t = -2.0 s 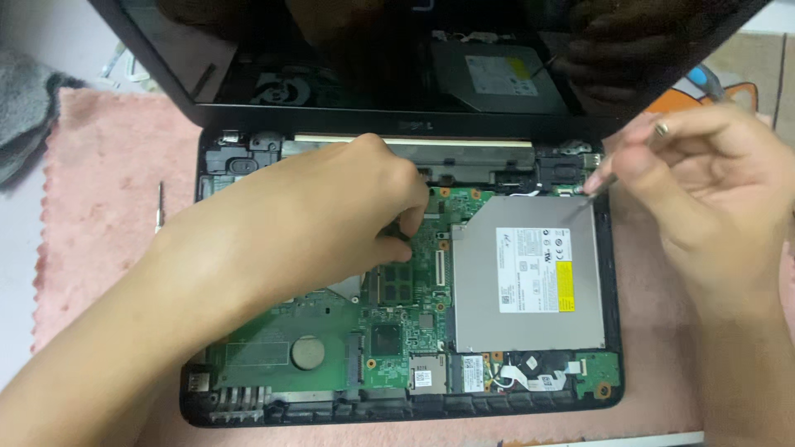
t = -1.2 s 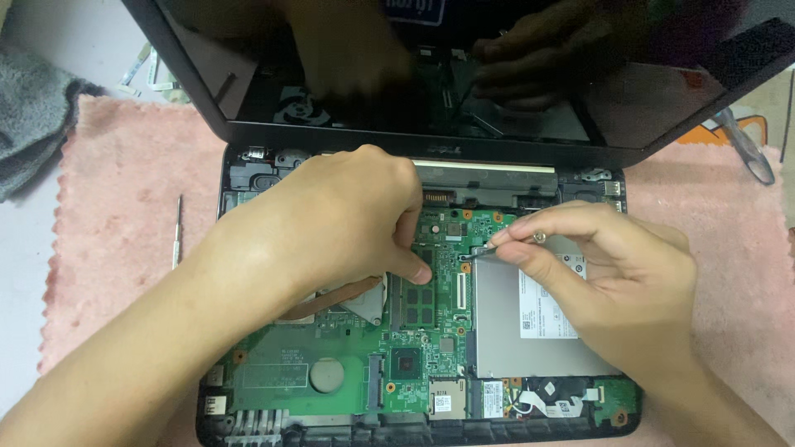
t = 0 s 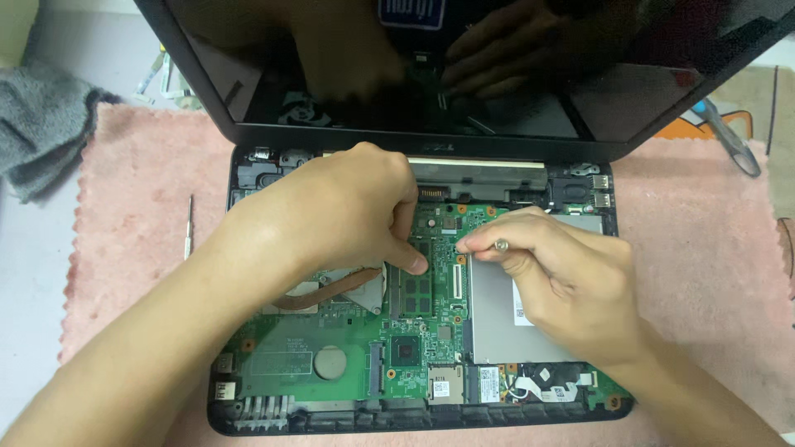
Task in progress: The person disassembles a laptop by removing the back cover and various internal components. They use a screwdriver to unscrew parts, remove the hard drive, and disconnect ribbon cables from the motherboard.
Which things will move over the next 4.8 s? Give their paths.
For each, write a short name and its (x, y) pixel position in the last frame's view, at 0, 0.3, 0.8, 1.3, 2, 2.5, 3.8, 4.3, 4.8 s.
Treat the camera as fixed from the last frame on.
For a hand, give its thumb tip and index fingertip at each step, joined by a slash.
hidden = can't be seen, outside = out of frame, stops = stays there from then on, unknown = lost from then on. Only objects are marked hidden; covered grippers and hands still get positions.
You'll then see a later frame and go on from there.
left hand: (414, 278)/(389, 258) (417, 278)/(392, 258) (415, 278)/(392, 255) (416, 278)/(389, 259) (415, 278)/(390, 256) (415, 277)/(388, 256) (439, 286)/(464, 245) (441, 284)/(457, 256) (448, 282)/(457, 254)
right hand: (489, 245)/(475, 248) (491, 247)/(496, 217) (478, 244)/(491, 226) (473, 250)/(490, 230) (484, 244)/(494, 232) (481, 247)/(495, 231) (491, 251)/(492, 240) (487, 255)/(488, 235) (488, 249)/(502, 231)

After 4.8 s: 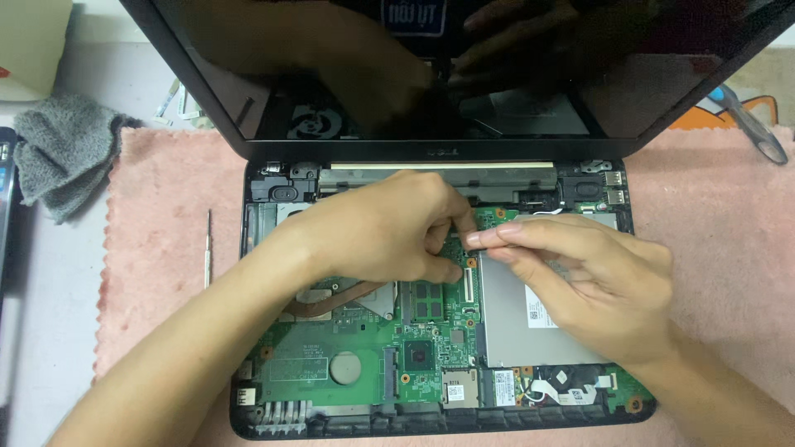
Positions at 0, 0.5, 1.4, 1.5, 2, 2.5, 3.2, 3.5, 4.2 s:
silver precision screwdriver: (492, 248) (521, 234) (537, 218) (534, 222) (658, 292) (693, 327) (664, 357) (679, 361) (745, 333)
silver optical drive with label: (539, 298) (539, 298) (539, 298) (539, 298) (539, 298) (539, 298) (559, 289) (580, 288) (647, 286)
tiny black screw: hidden (464, 246) hidden hidden hidden (228, 276) stops
left hand: (457, 286)/(465, 257) (450, 254)/(456, 254) (216, 257)/(235, 260) (214, 267)/(238, 262) (261, 354)/(264, 328) outside/(473, 335) (512, 433)/(492, 335) (506, 425)/(508, 339) (617, 446)/(594, 350)
right hand: (493, 253)/(506, 235) (522, 244)/(529, 223) (529, 228)/(558, 188) (526, 234)/(554, 188) (649, 306)/(642, 278) (670, 351)/(665, 296) (626, 372)/(634, 306) (626, 380)/(644, 299) (701, 334)/(717, 282)

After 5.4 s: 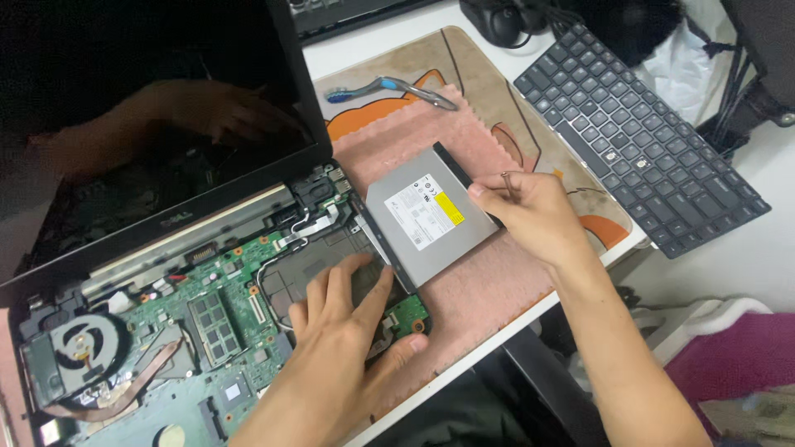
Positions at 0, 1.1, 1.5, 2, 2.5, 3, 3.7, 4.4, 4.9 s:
silver precision screwdriver: (509, 187) hidden hidden hidden (421, 94) (455, 254) (348, 348) (394, 386) (354, 430)
silver optical drive with label: (429, 214) (550, 111) (457, 61) (360, 64) (323, 120) stops
gray and blue toothbrush: (391, 86) (412, 91) (484, 229) (465, 244) stops
left hand: (421, 341)/(391, 280) (373, 122)/(382, 96) (423, 246)/(453, 240) (422, 341)/(438, 329) (266, 418)/outside outside (320, 436)/(297, 396) (315, 432)/(295, 397) (315, 429)/(295, 394)
right hand: (473, 199)/(471, 192) (608, 155)/(575, 145) (480, 115)/(478, 106) (377, 101)/(394, 93) (400, 95)/(396, 99) (445, 240)/(432, 245) (351, 360)/(335, 353) (386, 392)/(375, 379) outside/(340, 436)

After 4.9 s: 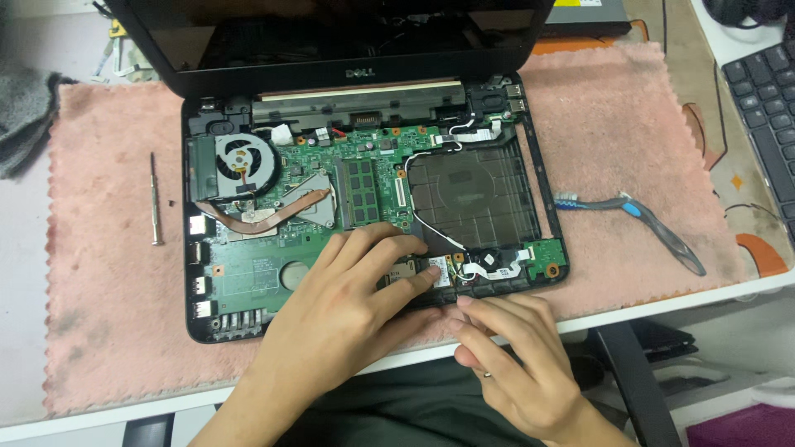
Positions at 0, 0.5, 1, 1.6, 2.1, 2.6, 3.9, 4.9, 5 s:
silver precision screwdriver: (470, 333) (461, 327) (465, 322) (487, 326) (503, 326) (502, 318) (481, 291) (504, 272) (518, 275)
right hand: (462, 352)/(455, 332) (452, 340)/(443, 329) (454, 333)/(452, 321) (476, 336)/(473, 326) (498, 333)/(488, 319) (484, 324)/(495, 314) (509, 309)/(492, 291) (524, 305)/(511, 269) (536, 300)/(522, 273)

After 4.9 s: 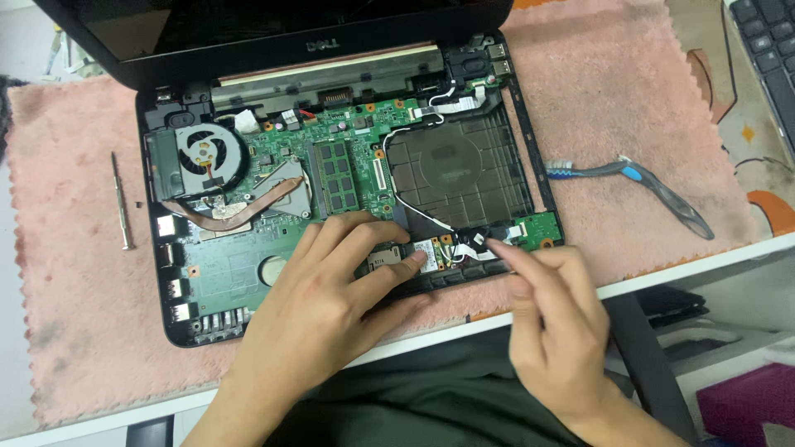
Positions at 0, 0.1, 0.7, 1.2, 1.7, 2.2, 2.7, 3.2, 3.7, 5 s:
thin black antenna wire: (452, 247) (452, 247) (454, 247) (456, 248) (452, 239) (453, 235) (454, 237) (454, 236) (466, 224) (458, 210)
left hand: (426, 302)/(416, 264) (427, 303)/(415, 264) (428, 307)/(418, 263) (428, 309)/(418, 266) (427, 307)/(416, 265) (426, 307)/(418, 264) (426, 308)/(415, 265) (425, 308)/(417, 261) (425, 305)/(417, 263) (455, 275)/(451, 273)
right hand: (517, 286)/(502, 249) (529, 280)/(514, 252) (478, 274)/(453, 254) (475, 273)/(469, 262) (442, 272)/(464, 275) (441, 272)/(458, 272) (458, 265)/(467, 266) (458, 274)/(432, 259) (454, 254)/(476, 249) (446, 240)/(461, 237)

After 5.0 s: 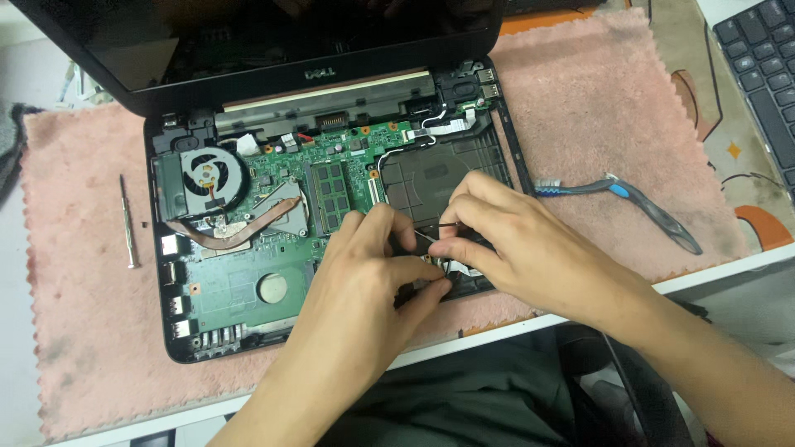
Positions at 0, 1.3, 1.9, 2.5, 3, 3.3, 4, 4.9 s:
left hand: (445, 289)/(441, 287) (461, 266)/(454, 263) (444, 299)/(440, 273) (469, 325)/(436, 277) (455, 322)/(417, 264) (454, 327)/(430, 277) stops
right hand: (437, 255)/(452, 251) (469, 286)/(459, 237) (471, 266)/(469, 259) (484, 284)/(487, 270) (460, 283)/(453, 264) (466, 282)/(468, 282) (450, 284)/(471, 271) (453, 285)/(480, 272)

